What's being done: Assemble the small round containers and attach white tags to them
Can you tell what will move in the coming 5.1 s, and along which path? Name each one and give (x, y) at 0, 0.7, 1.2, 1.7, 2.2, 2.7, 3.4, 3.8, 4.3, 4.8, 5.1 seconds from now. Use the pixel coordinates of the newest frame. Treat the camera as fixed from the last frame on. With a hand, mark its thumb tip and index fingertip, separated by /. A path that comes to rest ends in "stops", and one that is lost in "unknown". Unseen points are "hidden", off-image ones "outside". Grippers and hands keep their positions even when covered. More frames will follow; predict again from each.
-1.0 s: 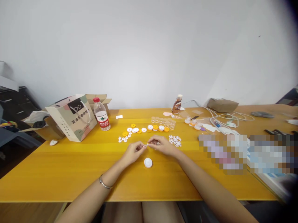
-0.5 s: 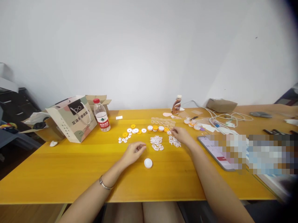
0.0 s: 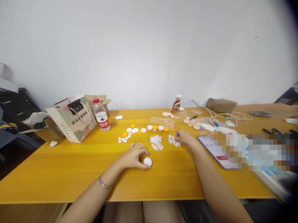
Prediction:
white round cap: (148, 162) (146, 159) (156, 137) (168, 128) (166, 127) stops
left hand: (149, 169)/(148, 156) (145, 168)/(145, 158) (146, 165)/(146, 157) (147, 165)/(147, 157) (148, 165)/(147, 157) (149, 165)/(148, 157) (147, 162)/(146, 160) (139, 144)/(138, 145) (140, 150)/(142, 152) (144, 153)/(146, 154) (150, 161)/(151, 160)
right hand: (177, 138)/(177, 139) (147, 167)/(148, 157) (158, 141)/(159, 139) (167, 129)/(171, 129) (167, 129)/(168, 129) (150, 145)/(153, 146) (152, 165)/(149, 159) stops

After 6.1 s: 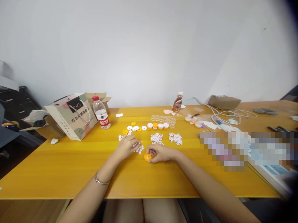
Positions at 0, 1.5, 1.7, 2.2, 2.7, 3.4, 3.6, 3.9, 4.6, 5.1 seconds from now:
orange round disc: (148, 157) (149, 157) (149, 158) (149, 158) (148, 157) (148, 157) (148, 156) (148, 155) (132, 138) (126, 131)
left hand: (139, 144)/(138, 145) (148, 157)/(146, 157) (148, 156)/(146, 155) (148, 156)/(145, 157) (142, 143)/(142, 144) (138, 141)/(138, 142) (138, 141)/(138, 142) (139, 140)/(139, 141) (131, 134)/(133, 133) (124, 132)/(125, 132)
right hand: (151, 163)/(149, 156) (151, 162)/(150, 157) (151, 162)/(150, 157) (151, 162)/(151, 156) (151, 162)/(149, 156) (152, 162)/(148, 155) (152, 161)/(147, 154) (152, 159)/(147, 152) (149, 142)/(148, 136) (154, 135)/(153, 132)

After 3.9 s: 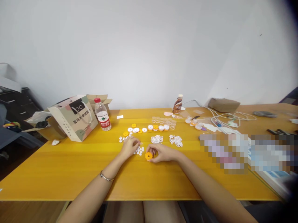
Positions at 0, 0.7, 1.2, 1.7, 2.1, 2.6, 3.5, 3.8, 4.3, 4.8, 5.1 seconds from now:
orange round disc: (149, 156) (133, 140) (127, 133) stops
small round container with white cap: (199, 127) (199, 127) (199, 127) (199, 127) hidden hidden hidden hidden (152, 145) (147, 152) (147, 151)
small clear and orange container: (193, 124) (193, 124) (193, 124) (193, 124) hidden hidden (178, 127) stops
small white round disc: hidden (148, 158) (148, 158) (148, 158) (149, 159) (139, 150) (126, 139) (125, 139) hidden hidden hidden
left hand: (140, 142)/(140, 142) (132, 136)/(134, 134) (125, 134)/(126, 133) (130, 135)/(132, 134) (151, 158)/(154, 155) (150, 160)/(151, 162) (125, 140)/(127, 137) (125, 138)/(124, 137) (153, 154)/(147, 145) (151, 155)/(146, 155) (149, 155)/(147, 154)
right hand: (152, 161)/(148, 154) (150, 143)/(149, 137) (155, 136)/(154, 134) (169, 125)/(168, 124) (191, 122)/(199, 117) (190, 122)/(191, 119) (175, 128)/(179, 121) (175, 128)/(182, 127) (149, 137)/(154, 139) (147, 145)/(151, 147) (149, 151)/(147, 143)

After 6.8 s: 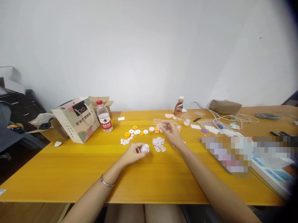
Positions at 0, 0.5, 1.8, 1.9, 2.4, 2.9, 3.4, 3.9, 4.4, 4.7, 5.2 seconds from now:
small round container with white cap: (145, 149) (145, 150) (152, 159) (152, 161) (153, 166) stops
small white plastic wheel assembly: (146, 147) (146, 147) (158, 134) (156, 136) (149, 143) (147, 144) (147, 147) (148, 147) (146, 145) (146, 144) (146, 147)
left hand: (147, 152)/(147, 152) (147, 153)/(147, 152) (154, 167)/(156, 156) (154, 168)/(155, 158) (147, 148)/(148, 145) (146, 147)/(148, 144) (146, 150)/(149, 147) (147, 149)/(149, 147) (145, 148)/(147, 144) (145, 147)/(146, 143) (146, 149)/(147, 147)
right hand: (161, 127)/(162, 123) (162, 126)/(162, 123) (154, 136)/(157, 134) (153, 137)/(154, 135) (150, 145)/(147, 140) (148, 147)/(149, 145) (148, 146)/(146, 148) (149, 146)/(148, 147) (147, 144)/(147, 145) (148, 142)/(147, 144) (147, 144)/(149, 147)

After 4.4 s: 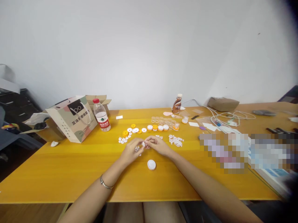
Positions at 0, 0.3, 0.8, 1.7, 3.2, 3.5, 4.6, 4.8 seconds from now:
left hand: (143, 147)/(145, 143) (143, 146)/(144, 141) (144, 148)/(145, 145) (141, 145)/(142, 141) (144, 146)/(145, 149) (144, 145)/(146, 147) (146, 148)/(146, 144) (146, 148)/(145, 144)
right hand: (145, 143)/(145, 143) (146, 141)/(145, 142) (145, 142)/(148, 145) (158, 139)/(156, 140) (147, 145)/(147, 146) (147, 144)/(145, 145) stops

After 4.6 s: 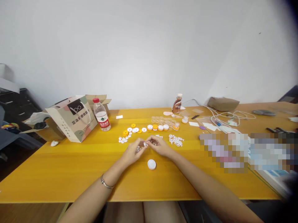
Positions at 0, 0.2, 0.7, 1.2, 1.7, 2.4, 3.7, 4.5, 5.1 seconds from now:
small round container with white cap: (152, 164) (152, 164) (152, 164) (152, 164) (152, 164) (152, 164) (151, 159) (166, 133) (164, 132)
small white plastic wheel assembly: (145, 144) (144, 144) (143, 142) (144, 143) (145, 142) (173, 131) hidden hidden hidden
left hand: (146, 148)/(146, 144) (146, 147)/(146, 144) (143, 145)/(143, 141) (145, 146)/(144, 142) (145, 146)/(146, 144) (147, 150)/(149, 149) (150, 166)/(149, 158) (150, 165)/(150, 157) (152, 162)/(152, 157)
right hand: (146, 142)/(146, 143) (146, 143)/(146, 144) (155, 135)/(156, 136) (154, 143)/(153, 143) (153, 139)/(152, 139) (173, 133)/(173, 136) (153, 165)/(154, 160) (165, 134)/(168, 132) (153, 146)/(155, 145)

